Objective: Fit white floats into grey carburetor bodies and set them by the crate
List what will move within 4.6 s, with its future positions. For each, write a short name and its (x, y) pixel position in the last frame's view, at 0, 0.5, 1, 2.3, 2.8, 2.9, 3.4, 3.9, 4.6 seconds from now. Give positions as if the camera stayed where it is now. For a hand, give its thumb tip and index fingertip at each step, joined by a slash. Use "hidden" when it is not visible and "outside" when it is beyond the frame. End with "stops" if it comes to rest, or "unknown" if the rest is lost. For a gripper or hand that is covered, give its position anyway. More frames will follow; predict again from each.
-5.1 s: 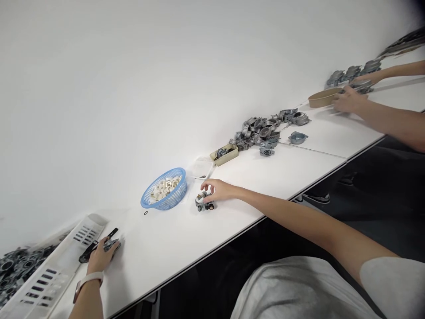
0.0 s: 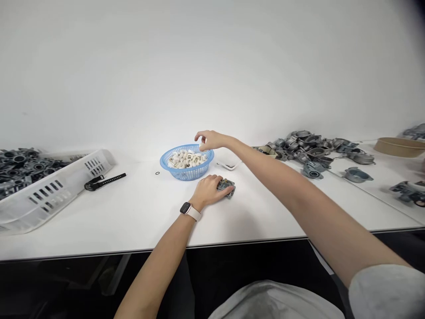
white plastic float: (201, 144) (232, 162) (238, 167) (228, 180) (228, 180) (228, 180) (227, 184) stops
left hand: (232, 187)/(223, 184) (232, 188)/(219, 189) (232, 188)/(218, 190) (232, 194)/(231, 175) (229, 194)/(232, 176) (230, 195)/(232, 176) (232, 188)/(229, 181) stops
right hand: (202, 151)/(196, 143) (232, 163)/(223, 162) (237, 174)/(228, 169) (228, 187)/(218, 181) (225, 189)/(220, 183) (225, 190)/(220, 184) (236, 158)/(234, 157) (228, 168)/(227, 161) (233, 167)/(230, 163)

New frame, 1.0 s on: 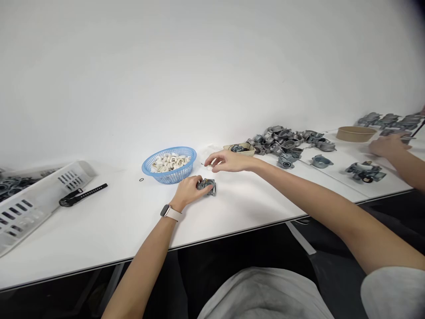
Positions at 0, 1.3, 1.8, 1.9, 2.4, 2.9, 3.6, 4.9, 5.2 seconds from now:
white plastic float: (214, 165) (208, 178) (209, 178) (209, 178) (208, 182) stops
left hand: (212, 185)/(200, 188) (212, 191)/(212, 173) (210, 192)/(212, 174) (210, 192)/(212, 174) (212, 185)/(210, 179) (212, 184)/(211, 178) (212, 185)/(211, 178) (212, 185)/(208, 180) (212, 184)/(208, 180)
right hand: (213, 171)/(205, 167) (208, 185)/(199, 180) (206, 187)/(202, 182) (206, 187)/(202, 182) (216, 157)/(214, 155) (212, 167)/(211, 160) (216, 165)/(214, 162) (213, 175)/(212, 173) (211, 177)/(210, 173)

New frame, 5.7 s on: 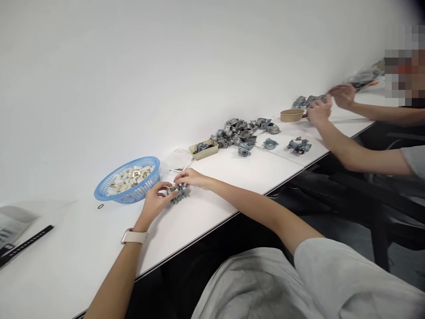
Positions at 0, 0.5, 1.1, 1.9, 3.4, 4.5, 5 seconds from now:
right hand: (176, 182)/(174, 182) (176, 181)/(176, 183) (175, 180)/(176, 183) (178, 190)/(177, 185) stops

